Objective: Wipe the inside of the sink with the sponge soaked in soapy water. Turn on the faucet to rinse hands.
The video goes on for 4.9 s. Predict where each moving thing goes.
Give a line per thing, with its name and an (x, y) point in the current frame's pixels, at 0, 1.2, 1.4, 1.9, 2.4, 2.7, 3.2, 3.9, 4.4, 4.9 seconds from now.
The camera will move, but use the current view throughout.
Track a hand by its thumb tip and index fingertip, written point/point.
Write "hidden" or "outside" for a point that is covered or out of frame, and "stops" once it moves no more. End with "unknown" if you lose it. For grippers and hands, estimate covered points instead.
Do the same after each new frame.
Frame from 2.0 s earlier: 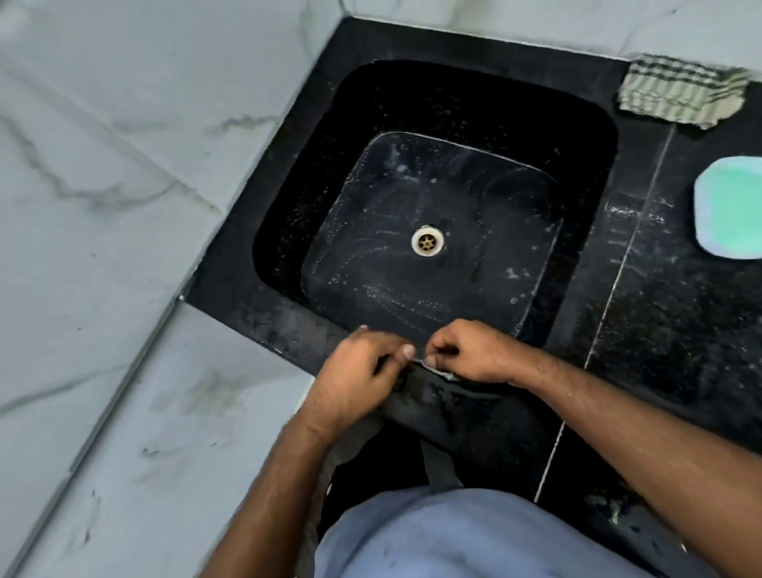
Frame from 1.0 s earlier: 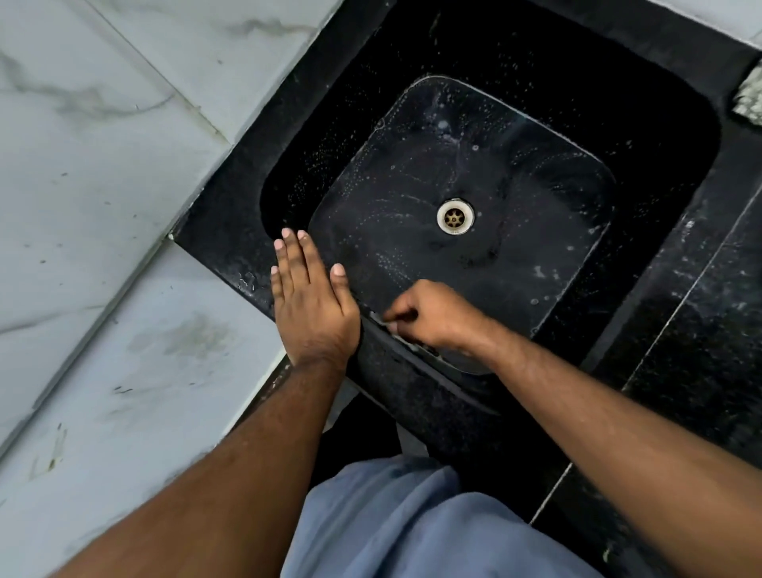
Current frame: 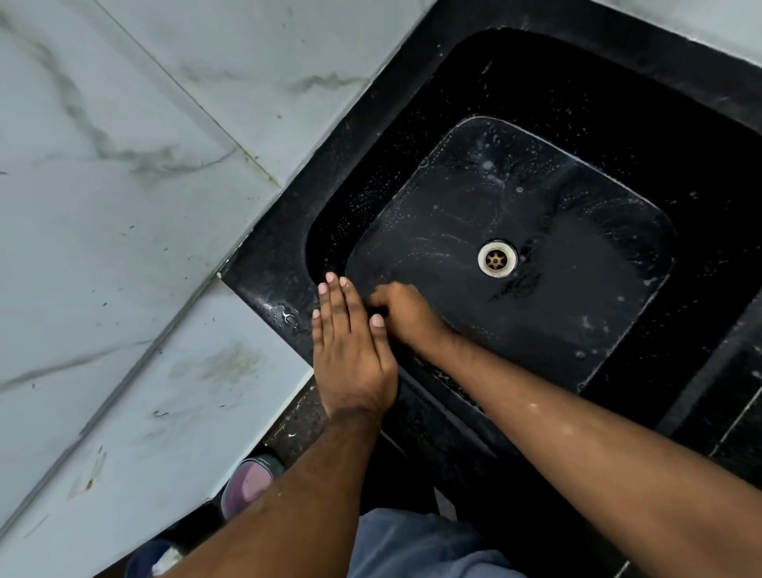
green scouring sponge: hidden hidden (429, 373) (517, 364) outside outside outside outside stops
left hand: (370, 317)/(340, 280) (369, 313)/(339, 277) (369, 315)/(340, 280) (453, 320)/(413, 275) outside outside outside outside (662, 217)/(615, 142) outside
right hand: (375, 320)/(377, 332) (418, 342)/(419, 336) (433, 367)/(419, 361) (521, 353)/(512, 342) outside outside outside outside (666, 232)/(708, 188) outside

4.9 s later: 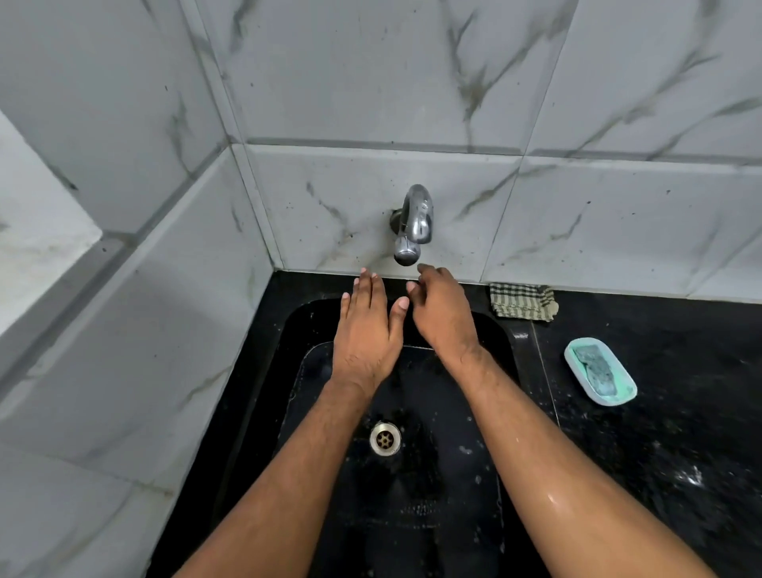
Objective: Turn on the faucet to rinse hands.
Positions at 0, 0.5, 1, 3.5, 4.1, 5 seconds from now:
left hand: (401, 299)/(373, 273) (388, 296)/(366, 274) (370, 316)/(386, 327) (351, 292)/(378, 287) (368, 349)/(400, 346) (401, 321)/(428, 324)
right hand: (413, 281)/(419, 267) (408, 234)/(396, 237) (420, 281)/(393, 293) (406, 295)/(398, 292) (409, 359)/(400, 353) (455, 329)/(445, 326)

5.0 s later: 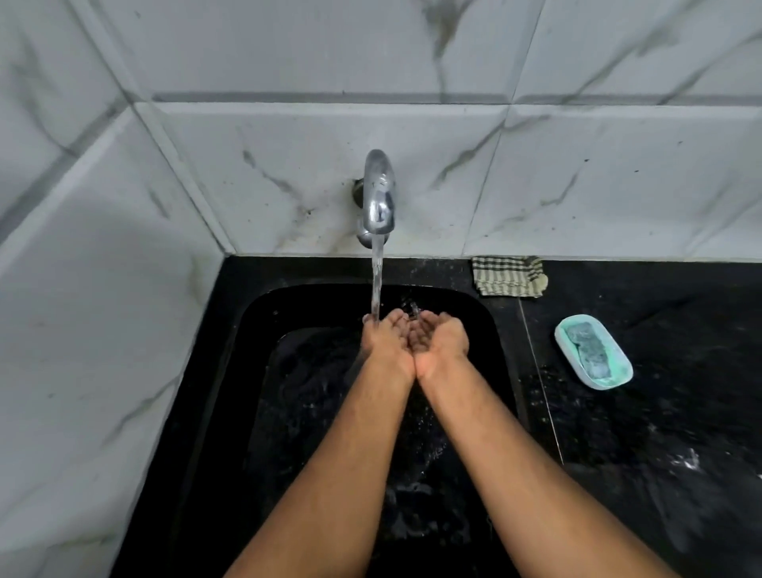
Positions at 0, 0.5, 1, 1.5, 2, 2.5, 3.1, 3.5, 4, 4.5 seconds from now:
left hand: (373, 312)/(404, 311) (347, 329)/(372, 332) (447, 332)/(479, 341) (361, 356)/(384, 348) (352, 348)/(370, 345) (470, 391)/(503, 398) (365, 372)/(406, 357) (338, 345)/(368, 342) (345, 346)/(360, 346) (201, 513)/(221, 476)
right hand: (435, 317)/(423, 317) (382, 340)/(380, 337) (481, 345)/(473, 343) (434, 346)/(414, 345) (377, 350)/(370, 347) (513, 409)/(506, 405) (448, 369)/(420, 363) (380, 351)/(377, 349) (365, 345)/(360, 341) (245, 449)/(229, 473)

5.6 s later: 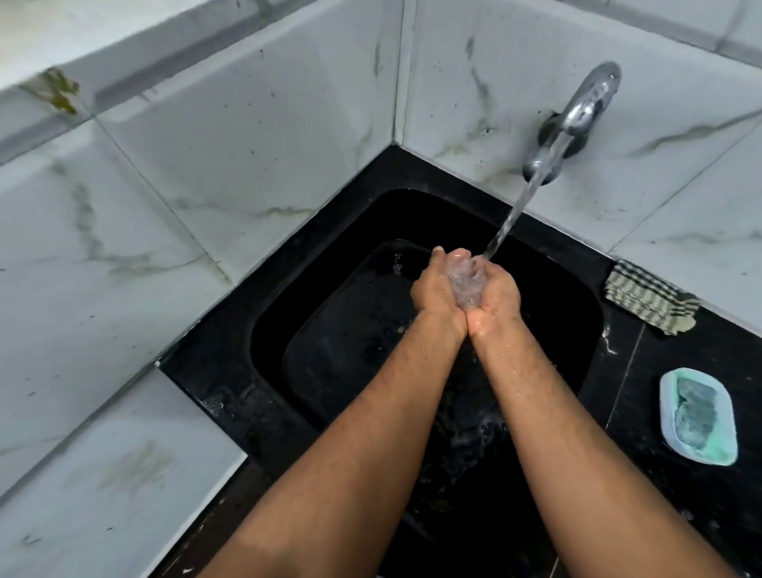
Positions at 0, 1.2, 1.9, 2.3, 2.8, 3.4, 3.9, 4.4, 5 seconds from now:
left hand: (445, 250)/(468, 259) (425, 270)/(460, 273) (430, 264)/(458, 269) (274, 406)/(301, 389) (345, 362)/(378, 345) (437, 263)/(474, 268) (461, 256)/(482, 268) (445, 284)/(472, 292) (414, 440)/(453, 443)
right hand: (469, 263)/(460, 257) (489, 292)/(474, 280) (458, 272)/(460, 268) (327, 386)/(315, 392) (419, 349)/(389, 347) (489, 282)/(481, 270) (484, 268)/(484, 265) (473, 292)/(467, 294) (459, 455)/(449, 466)

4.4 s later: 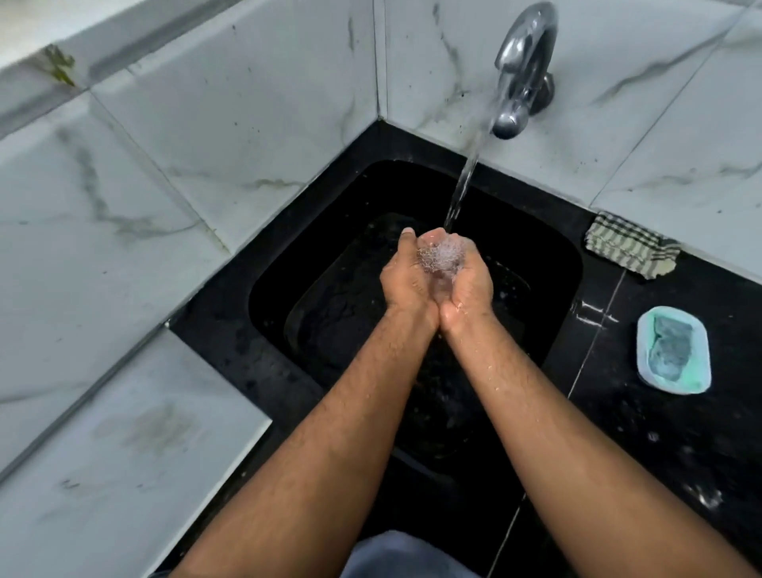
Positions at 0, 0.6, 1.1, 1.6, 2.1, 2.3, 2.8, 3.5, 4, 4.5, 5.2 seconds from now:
left hand: (417, 234)/(444, 242) (391, 376)/(429, 379) (422, 411)/(464, 415) (296, 344)/(336, 335) (404, 248)/(440, 250) (419, 219)/(453, 224) (438, 202)/(455, 215) (565, 320)/(597, 338) (458, 381)/(493, 395) (295, 338)/(327, 345) (399, 263)/(441, 266)
right hand: (442, 239)/(437, 241) (433, 387)/(420, 394) (473, 429)/(456, 430) (353, 345)/(337, 347) (467, 266)/(452, 256) (472, 240)/(462, 230) (453, 221)/(456, 215) (595, 339)/(589, 336) (505, 408)/(490, 402) (343, 354)/(325, 350) (462, 283)/(446, 274)

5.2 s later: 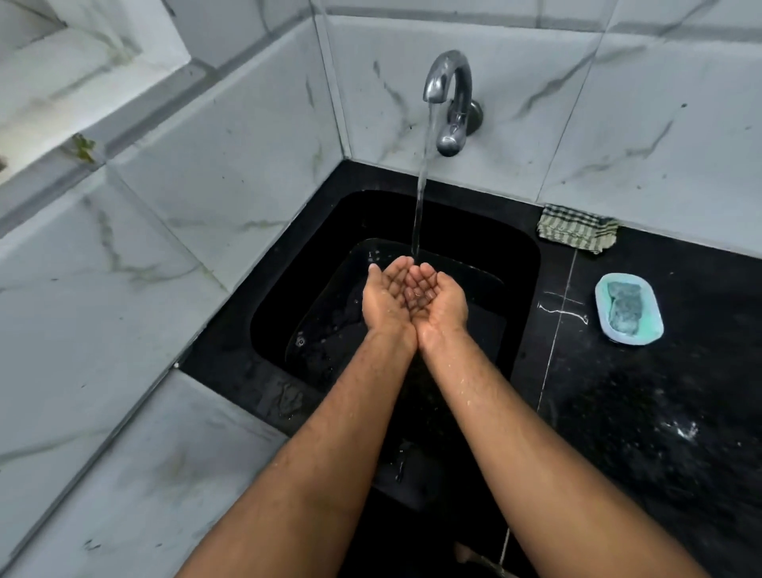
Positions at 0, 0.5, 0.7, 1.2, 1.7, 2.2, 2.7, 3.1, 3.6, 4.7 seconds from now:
left hand: (378, 266)/(414, 263) (381, 225)/(413, 223) (383, 210)/(414, 208) (388, 212)/(410, 210) (269, 301)/(285, 292) (370, 232)/(398, 229) (399, 236)/(410, 236) (427, 177)/(450, 180) (397, 219)/(428, 212) (355, 169)/(386, 174)
right hand: (434, 275)/(418, 268) (436, 229)/(421, 224) (431, 224)/(424, 215) (418, 221)/(420, 214) (303, 296)/(287, 304) (424, 242)/(407, 236) (412, 248)/(409, 240) (479, 196)/(459, 185) (445, 227)/(432, 218) (418, 194)/(398, 186)

